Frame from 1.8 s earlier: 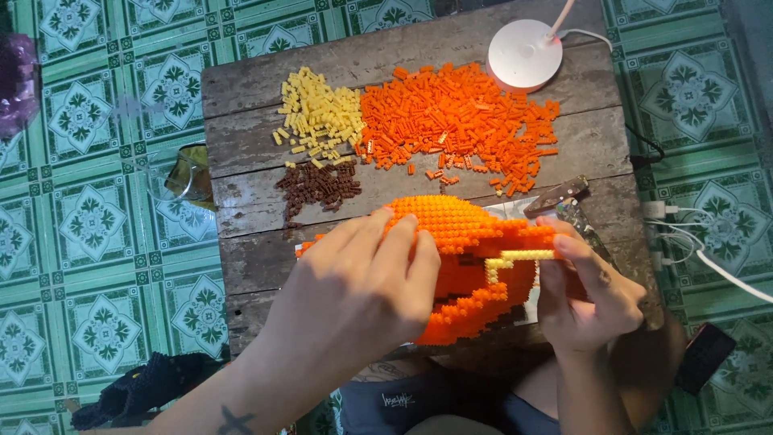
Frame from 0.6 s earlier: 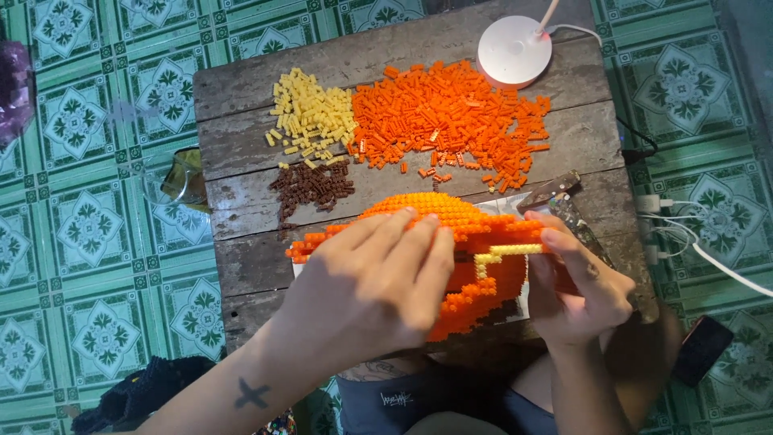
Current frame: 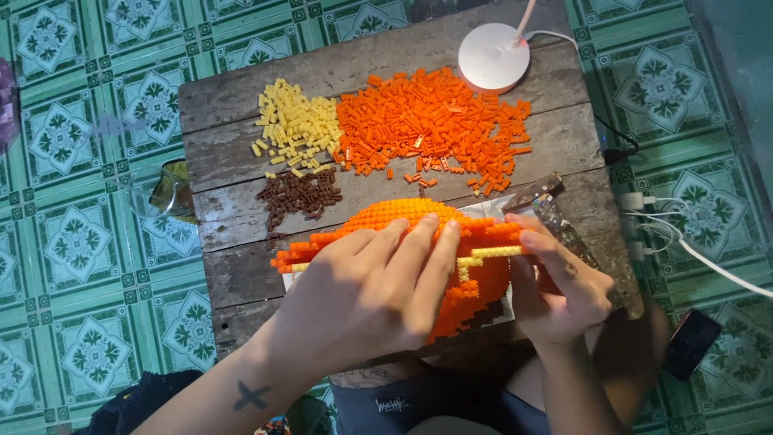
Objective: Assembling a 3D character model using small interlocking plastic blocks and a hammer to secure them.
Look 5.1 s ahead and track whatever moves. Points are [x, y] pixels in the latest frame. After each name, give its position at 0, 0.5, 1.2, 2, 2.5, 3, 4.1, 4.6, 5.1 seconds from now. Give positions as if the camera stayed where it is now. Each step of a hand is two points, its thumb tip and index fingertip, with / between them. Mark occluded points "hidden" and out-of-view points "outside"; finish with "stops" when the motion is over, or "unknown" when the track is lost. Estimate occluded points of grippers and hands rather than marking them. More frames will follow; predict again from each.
left hand: [429, 257]/[439, 223] [444, 251]/[456, 214] [448, 257]/[483, 209] [449, 246]/[506, 197] [451, 254]/[508, 201] [446, 272]/[517, 214] [532, 250]/[502, 238] [528, 248]/[503, 239] [549, 244]/[502, 238]
right hand: [512, 252]/[526, 232] [509, 255]/[521, 235] [501, 258]/[511, 238] [501, 256]/[522, 229] [506, 251]/[519, 234] [505, 257]/[541, 207] [501, 246]/[500, 235] stops

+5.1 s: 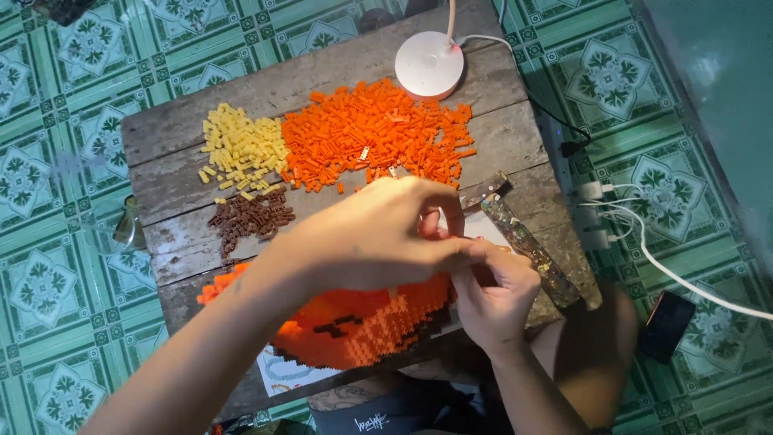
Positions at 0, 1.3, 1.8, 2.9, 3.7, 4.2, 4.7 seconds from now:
orange block character head model: [353, 297] [352, 286] [353, 287] [349, 290] [345, 291] [344, 285] [347, 290]
worn metal hammer: [521, 238] [587, 324] [546, 333] [547, 326] [545, 234] [523, 243] [523, 243]
left hand: [476, 254]/[439, 251] [428, 271]/[423, 254] [427, 266]/[425, 250] [429, 270]/[423, 252] [424, 267]/[417, 246] [446, 293]/[434, 250] [440, 288]/[435, 266]
right hand: [446, 255]/[444, 245] [616, 392]/[615, 379] [577, 394]/[579, 383] [581, 387]/[575, 387] [559, 286]/[556, 246] [500, 278]/[503, 237] [451, 281]/[432, 235]

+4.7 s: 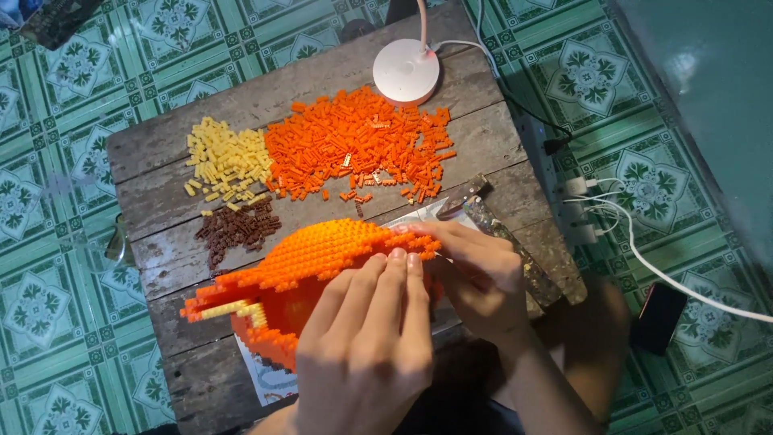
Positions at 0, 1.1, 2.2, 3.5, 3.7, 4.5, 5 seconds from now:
orange block character head model: [326, 284] [331, 276] [335, 286] [342, 290] [340, 288] [344, 293] [347, 289]
left hand: [415, 278]/[409, 257] [382, 304]/[374, 259] [365, 280]/[376, 279] [367, 314]/[373, 327] [367, 315]/[368, 328] [370, 294]/[363, 338] [363, 291]/[340, 351]
right hand: [432, 274]/[410, 229] [419, 263]/[416, 223] [421, 274]/[416, 236] [427, 272]/[425, 236] stops

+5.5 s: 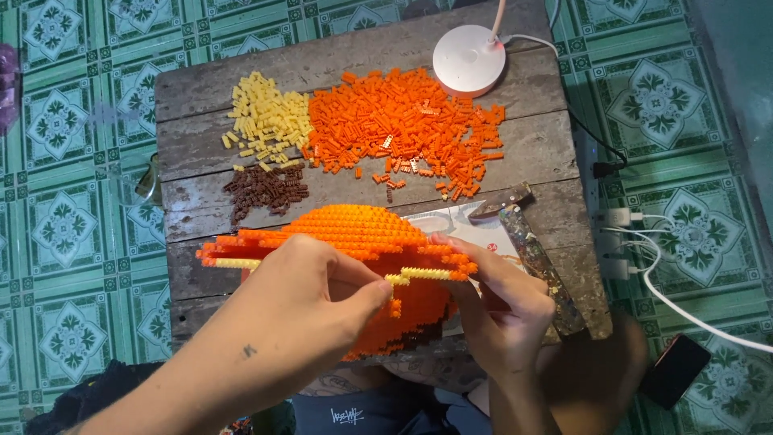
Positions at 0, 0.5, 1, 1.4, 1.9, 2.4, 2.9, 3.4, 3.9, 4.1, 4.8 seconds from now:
orange block character head model: [354, 278] [349, 270] [349, 276] [344, 274] [337, 275] [337, 275] [335, 273] [335, 276] [322, 280] [290, 289] [306, 286]
left hand: [378, 296]/[374, 328] [376, 298]/[364, 341] [358, 319]/[358, 328] [348, 316]/[355, 325] [308, 325]/[326, 337] [302, 322]/[318, 328] [283, 331]/[295, 333] [261, 355]/[284, 332] [263, 317]/[289, 322] [236, 307]/[222, 265] [314, 349]/[238, 278]
right hand: [441, 282]/[447, 242] [441, 280]/[447, 241] [440, 279]/[447, 242] [438, 275]/[450, 240] [441, 274]/[454, 237] [447, 271]/[460, 236] [447, 273]/[463, 237] [455, 265]/[470, 230] [446, 256]/[450, 200] [423, 291]/[424, 272] [302, 332]/[304, 327]

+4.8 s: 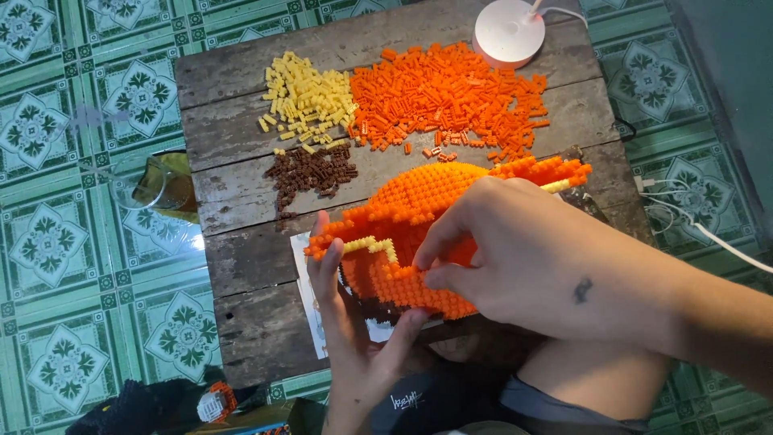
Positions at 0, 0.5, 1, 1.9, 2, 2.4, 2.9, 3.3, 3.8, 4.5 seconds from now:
orange block character head model: [432, 239] [438, 238] [435, 237] [446, 245] [445, 243] [459, 245] [460, 241] [459, 244] [461, 246] [470, 252]
left hand: [422, 312]/[339, 246] [433, 309]/[378, 243] [424, 307]/[363, 241] [395, 295]/[338, 227] [400, 298]/[338, 230] [436, 313]/[357, 260] [441, 310]/[367, 260] [432, 309]/[368, 259] [400, 300]/[374, 261] [409, 307]/[400, 244]
right hand: [445, 282]/[433, 282] [429, 278]/[438, 302] [430, 278]/[444, 304] [427, 270]/[426, 311] [432, 271]/[422, 307] [442, 291]/[433, 327] [444, 282]/[442, 328] [459, 296]/[448, 327] [452, 265]/[434, 245] [435, 273]/[431, 259]

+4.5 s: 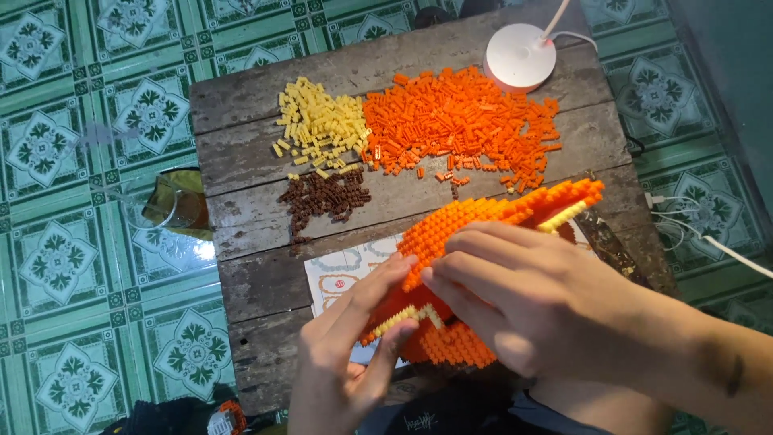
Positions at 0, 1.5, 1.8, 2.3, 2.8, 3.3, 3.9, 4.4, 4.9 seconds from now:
orange block character head model: [477, 275] [478, 269] [479, 266] [478, 263] [468, 269] [464, 270] [474, 270] [467, 264] [460, 276]
left hand: [416, 329]/[406, 265] [412, 300]/[416, 267] [410, 290]/[415, 267] [395, 294]/[402, 254] [405, 304]/[402, 292] [338, 279]/[363, 261] [381, 339]/[388, 280] [376, 295]/[388, 253] [345, 254]/[342, 234]
right hand: [443, 297]/[439, 283] [461, 272]/[453, 257] [449, 259]/[454, 257] [446, 274]/[449, 252] [461, 299]/[441, 268] [466, 306]/[449, 272] [530, 352]/[539, 283] [521, 329]/[549, 206] [509, 339]/[552, 214]

